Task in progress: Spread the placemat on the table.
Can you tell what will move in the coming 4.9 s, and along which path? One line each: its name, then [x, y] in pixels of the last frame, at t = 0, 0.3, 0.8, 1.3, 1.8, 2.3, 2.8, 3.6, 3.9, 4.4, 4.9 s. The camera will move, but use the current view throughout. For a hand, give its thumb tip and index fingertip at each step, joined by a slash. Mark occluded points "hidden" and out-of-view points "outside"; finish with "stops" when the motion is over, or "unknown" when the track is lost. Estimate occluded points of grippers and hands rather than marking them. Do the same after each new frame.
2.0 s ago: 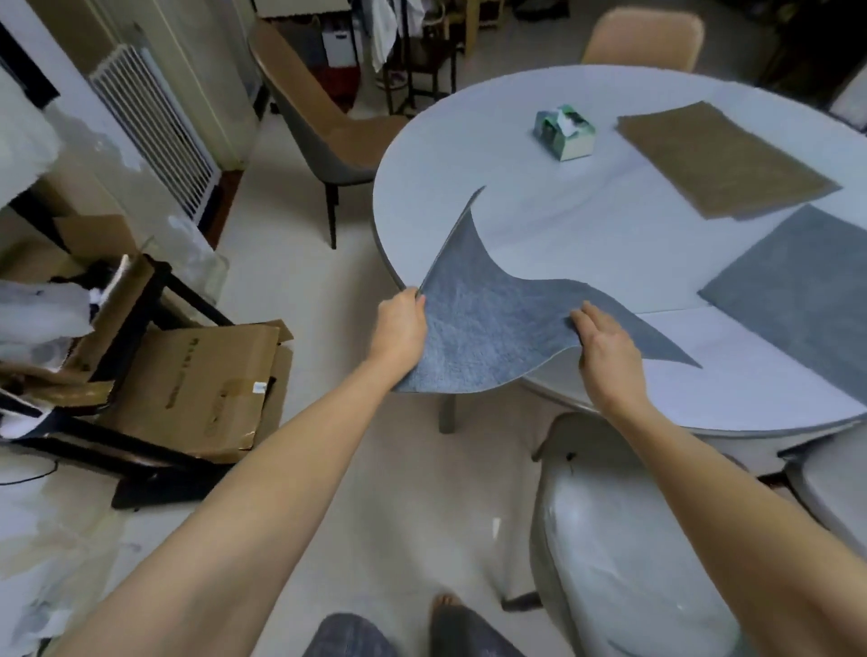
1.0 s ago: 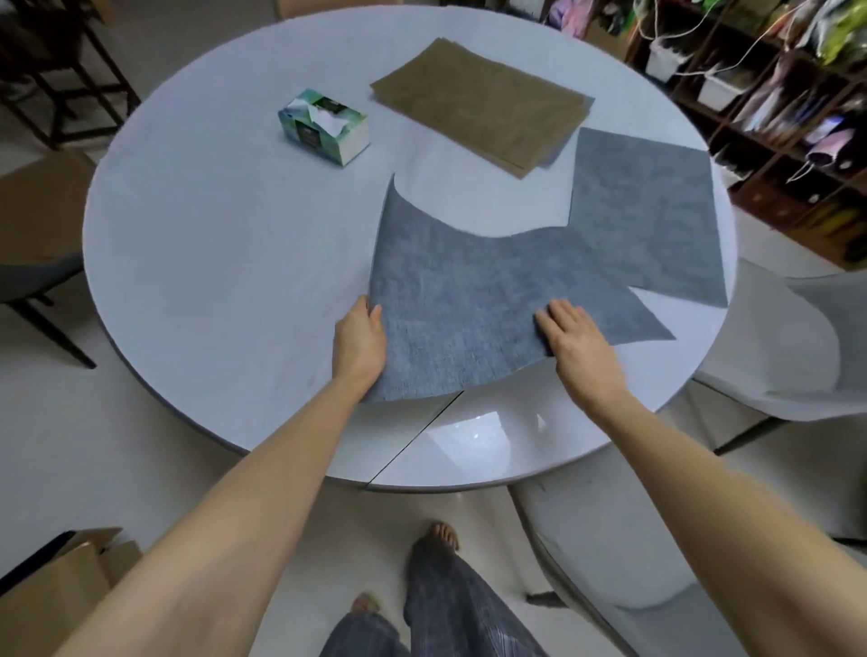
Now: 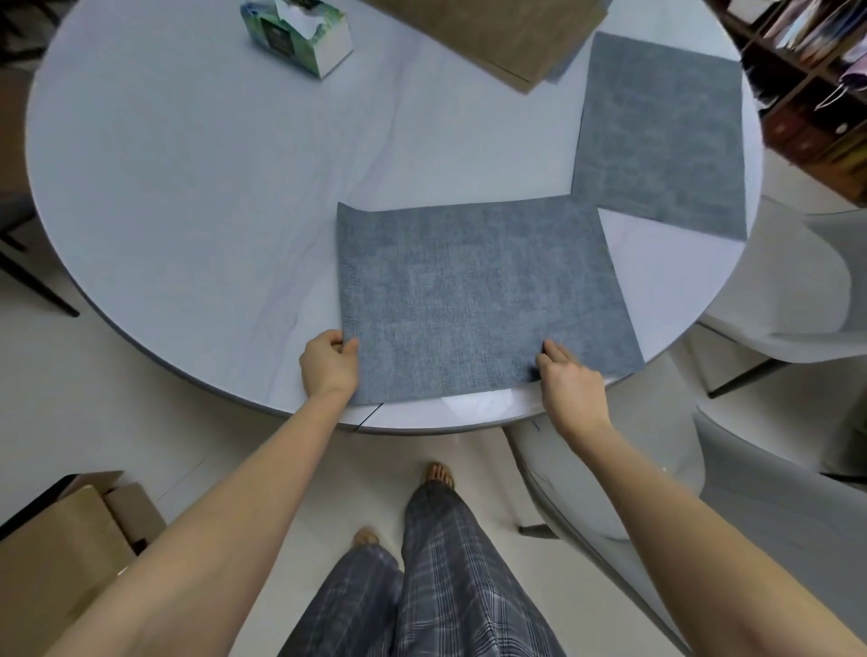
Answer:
left hand: [351, 338]/[350, 350] [349, 353]/[341, 354] [349, 355]/[343, 356] [350, 358]/[345, 358] [459, 347]/[448, 297] [497, 354]/[460, 295] [497, 345]/[463, 295] [514, 304]/[478, 220] [503, 266]/[472, 215] [407, 252]/[409, 217] [352, 235]/[344, 204]
right hand: [563, 403]/[552, 389] [558, 394]/[545, 381] [554, 382]/[546, 373] [554, 383]/[545, 372] [493, 347]/[505, 322] [532, 333]/[554, 302] [554, 311]/[584, 280] [549, 215]/[564, 184] [531, 225]/[553, 196] [419, 262]/[445, 233] [423, 262]/[445, 232]

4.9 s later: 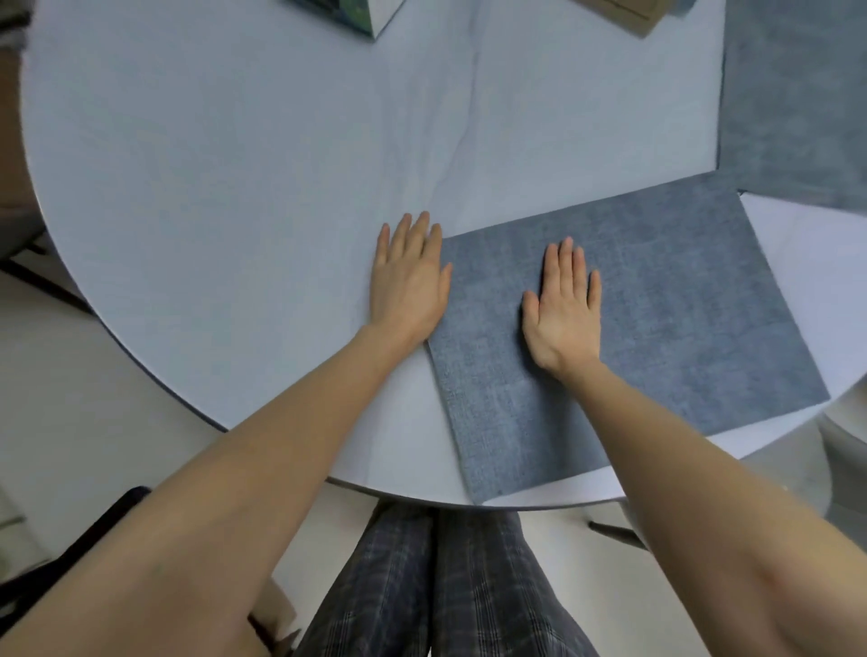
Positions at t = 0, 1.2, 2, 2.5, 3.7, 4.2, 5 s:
blue-gray placemat: [616, 332] [611, 324] [607, 326] [607, 326] [623, 318] [627, 318] [587, 303]
left hand: [445, 260]/[429, 218] [402, 207]/[404, 220] [482, 293]/[471, 244] [435, 301]/[399, 259] [480, 383]/[476, 444] [434, 388]/[454, 443] [503, 431]/[459, 382]
right hand: [533, 287]/[558, 245] [522, 285]/[556, 246] [521, 287]/[555, 248] [521, 327]/[547, 282] [540, 384]/[547, 340] [539, 384]/[547, 339] [565, 393]/[578, 343]

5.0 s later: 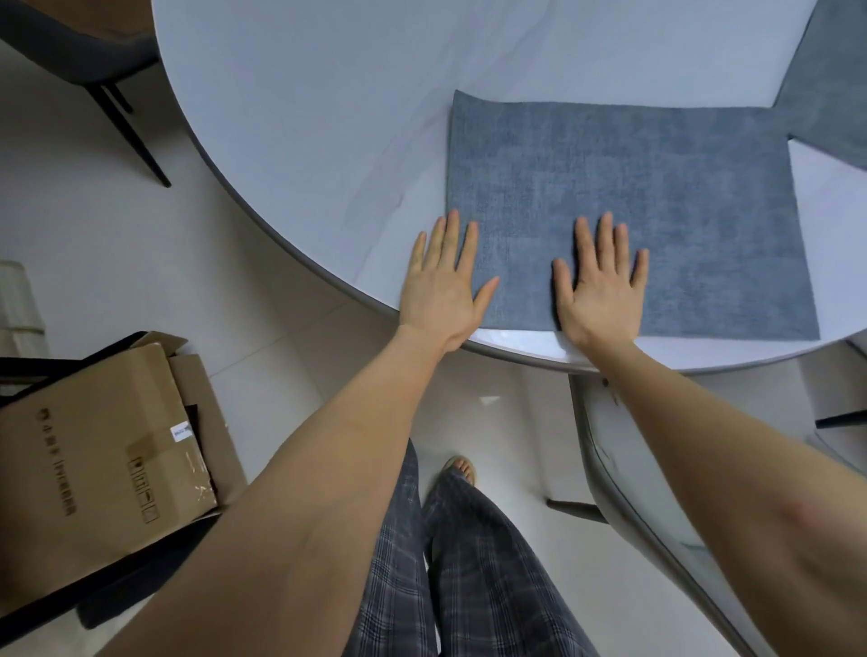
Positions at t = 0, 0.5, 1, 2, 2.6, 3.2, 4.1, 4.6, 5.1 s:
brown placemat: outside outside outside outside outside outside outside [355, 36] [329, 76]
left hand: [493, 275]/[466, 222] [563, 296]/[532, 228] [536, 190]/[512, 184] outside [677, 10]/outside outside outside [258, 43]/[321, 34] [240, 99]/[277, 118]
right hand: [562, 261]/[588, 222] [642, 292]/[687, 262] [689, 217]/[684, 233] outside outside outside outside [425, 210]/[423, 151] [349, 217]/[363, 194]

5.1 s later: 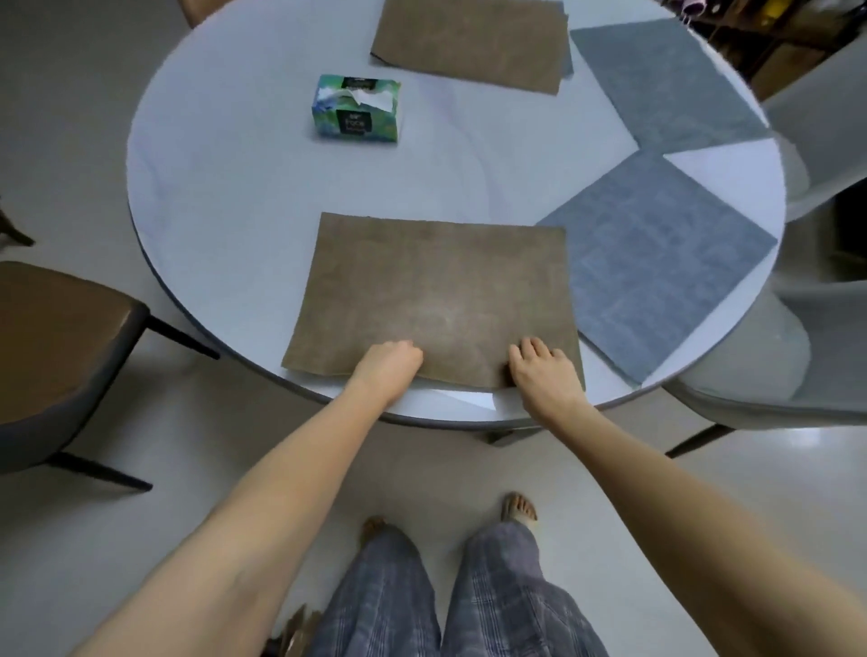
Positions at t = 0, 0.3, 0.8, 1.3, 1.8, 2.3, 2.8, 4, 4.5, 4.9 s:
brown placemat: [438, 298] [420, 308] [409, 309] [406, 302] [406, 302] [409, 300] stops
left hand: [392, 357]/[410, 350] [367, 372]/[385, 368] [352, 375]/[370, 356] [348, 370]/[369, 345] [342, 371]/[366, 356] [355, 375]/[368, 343] [401, 352]/[394, 315] [454, 311]/[461, 231] [431, 261]/[431, 220] [350, 244]/[362, 214]
right hand: [533, 374]/[521, 353] [515, 397]/[507, 382] [498, 412]/[486, 395] [489, 407]/[477, 398] [490, 409]/[478, 397] [490, 403]/[480, 388] [430, 346]/[445, 317] [478, 263]/[489, 235] [516, 252]/[548, 235] [367, 265]/[394, 247]

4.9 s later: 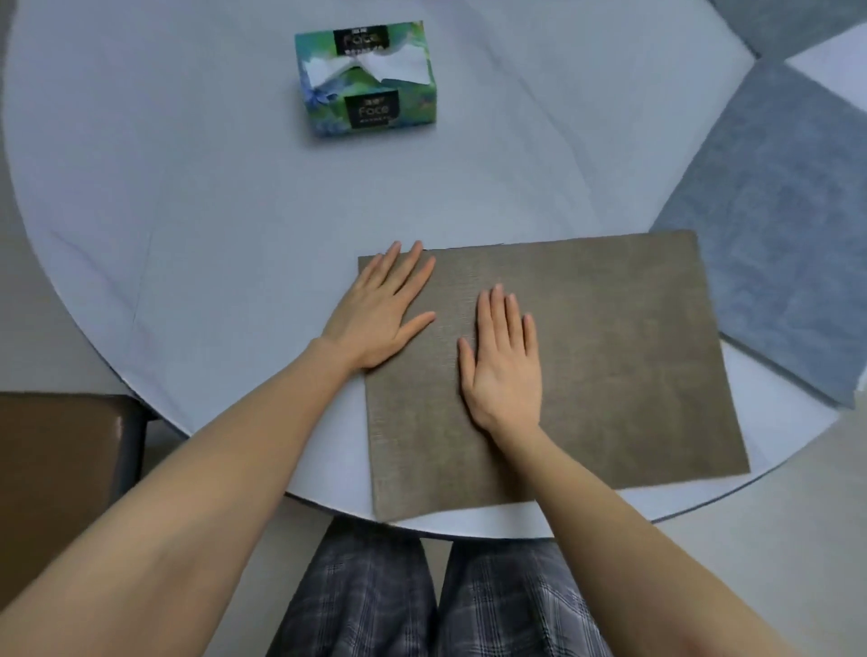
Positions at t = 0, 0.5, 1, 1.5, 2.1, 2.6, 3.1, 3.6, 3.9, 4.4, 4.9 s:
brown placemat: [549, 366] [549, 366] [549, 366] [549, 366] [549, 366] [538, 371] [540, 378] [536, 386] stops
left hand: [433, 312]/[428, 257] [373, 282]/[353, 232] [366, 521]/[379, 450] [352, 509]/[373, 446] [358, 493]/[375, 440] [400, 496]/[407, 487] [382, 515]/[388, 497] [328, 442]/[328, 412] [379, 433]/[377, 371] [376, 428]/[377, 368] [357, 410]/[365, 380]
right hand: [465, 336]/[489, 295] [435, 422]/[463, 377] [433, 426]/[469, 379] [394, 491]/[436, 438] [335, 583]/[355, 512] [360, 527]/[418, 424] [375, 514]/[419, 421] [377, 505]/[419, 421] [387, 478]/[435, 402] [415, 457]/[455, 411] [391, 462]/[416, 495]

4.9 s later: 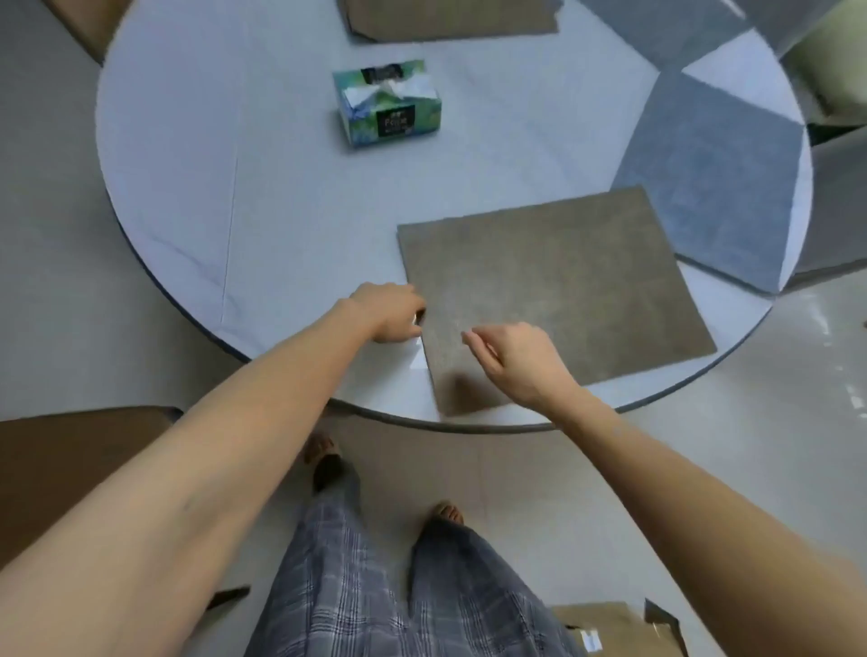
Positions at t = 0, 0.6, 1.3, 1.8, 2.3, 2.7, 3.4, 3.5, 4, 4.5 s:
brown placemat: [454, 16] [454, 16] [454, 16] [460, 8] [437, 23] outside [374, 157] [369, 174] [355, 118] [344, 189]
left hand: [423, 324]/[422, 308] [336, 35]/[347, 31] [388, 32]/outside [381, 14]/[384, 12] outside outside outside outside/[147, 12] outside [156, 109]/[220, 147]
right hand: [467, 332]/[486, 359] [445, 70]/[453, 96] [431, 40]/[437, 6] [432, 20]/[425, 18] outside outside [300, 7]/[304, 21] [320, 66]/[324, 74] [307, 72]/[306, 86] [286, 197]/[284, 188]

